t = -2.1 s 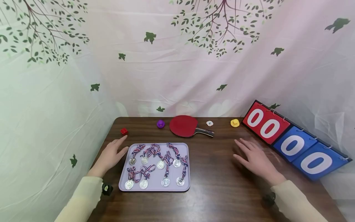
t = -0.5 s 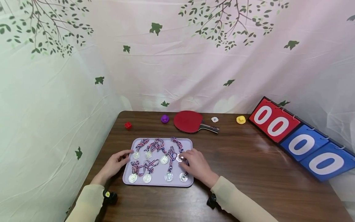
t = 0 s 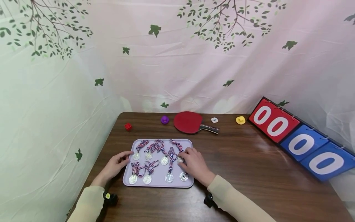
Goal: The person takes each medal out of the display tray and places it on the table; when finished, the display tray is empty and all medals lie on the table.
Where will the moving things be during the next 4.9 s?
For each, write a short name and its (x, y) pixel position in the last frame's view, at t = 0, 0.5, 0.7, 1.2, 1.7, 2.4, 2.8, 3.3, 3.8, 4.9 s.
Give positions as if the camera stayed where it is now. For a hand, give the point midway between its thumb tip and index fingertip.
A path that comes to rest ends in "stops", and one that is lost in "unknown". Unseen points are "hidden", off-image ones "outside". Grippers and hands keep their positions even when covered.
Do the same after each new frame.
silver medal with striped ribbon: (180, 159) (181, 160) (181, 160) (186, 157) (204, 151) (207, 153) stops
silver medal with striped ribbon: (184, 176) (184, 176) (184, 176) (184, 176) (184, 176) (184, 176) (184, 176) (184, 176) (184, 174) (187, 170)
right hand: (181, 161) (181, 161) (182, 161) (188, 158) (207, 153) (209, 154) (201, 158) (184, 176) (183, 177) (187, 173)

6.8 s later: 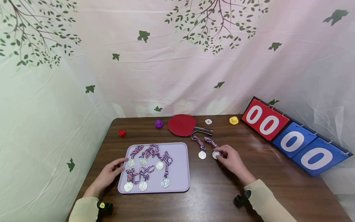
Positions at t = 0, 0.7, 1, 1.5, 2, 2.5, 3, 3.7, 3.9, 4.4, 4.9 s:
silver medal with striped ribbon: (165, 183) (165, 183) (165, 183) (165, 183) (165, 183) (169, 182) (171, 181) (177, 176) (181, 174) (191, 168) (212, 155)
right hand: (218, 155) (215, 154) (199, 160) (170, 180) (165, 185) (169, 185) (171, 184) (179, 177) (183, 174) (194, 167) (217, 153)

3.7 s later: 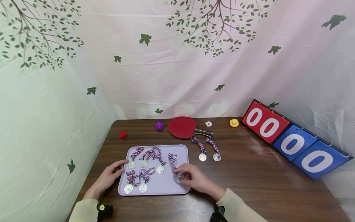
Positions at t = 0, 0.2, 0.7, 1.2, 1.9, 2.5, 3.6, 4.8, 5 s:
silver medal with striped ribbon: (177, 178) (182, 176) (191, 170) (212, 157) (231, 154) (229, 157) stops
right hand: (179, 179) (183, 176) (194, 169) (217, 155) (236, 152) (234, 155) (167, 170) (168, 172) (168, 173)

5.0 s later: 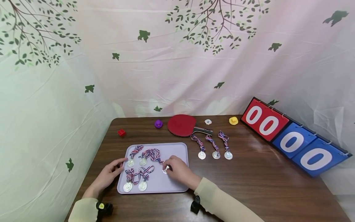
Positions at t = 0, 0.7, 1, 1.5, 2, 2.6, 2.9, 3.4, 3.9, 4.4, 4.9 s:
pale gold medal with striped ribbon: (166, 170) (169, 168) (174, 167) (198, 159) (223, 153) (245, 154) stops
right hand: (168, 171) (170, 169) (175, 167) (200, 160) (227, 152) (248, 153) (249, 154) (248, 152) (216, 149) (173, 167) (148, 191)

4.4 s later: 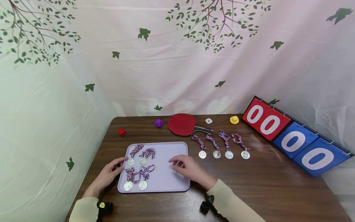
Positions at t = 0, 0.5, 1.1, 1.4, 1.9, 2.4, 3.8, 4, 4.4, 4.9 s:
pale gold medal with striped ribbon: (143, 184) (143, 184) (144, 185) (144, 185) (150, 185) (151, 186) (182, 177) (192, 175) (204, 174) (205, 176)
right hand: (174, 167) (148, 190) (145, 191) (145, 188) (149, 189) (149, 189) (184, 178) (193, 176) (206, 175) (206, 176)

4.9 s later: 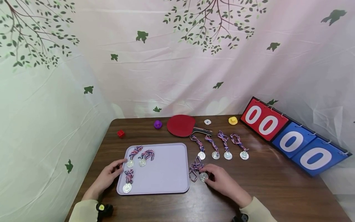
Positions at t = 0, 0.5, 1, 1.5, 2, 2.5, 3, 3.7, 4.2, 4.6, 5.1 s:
pale gold medal with striped ribbon: (142, 162) (142, 162) (142, 162) (142, 162) (142, 163) (149, 166) (150, 166) (153, 166) (159, 168) (170, 165) (185, 166)
right hand: (205, 177) (205, 179) (189, 169) (165, 170) (146, 172) (148, 170) (149, 169) (152, 170) (158, 169) (169, 167) (185, 167)

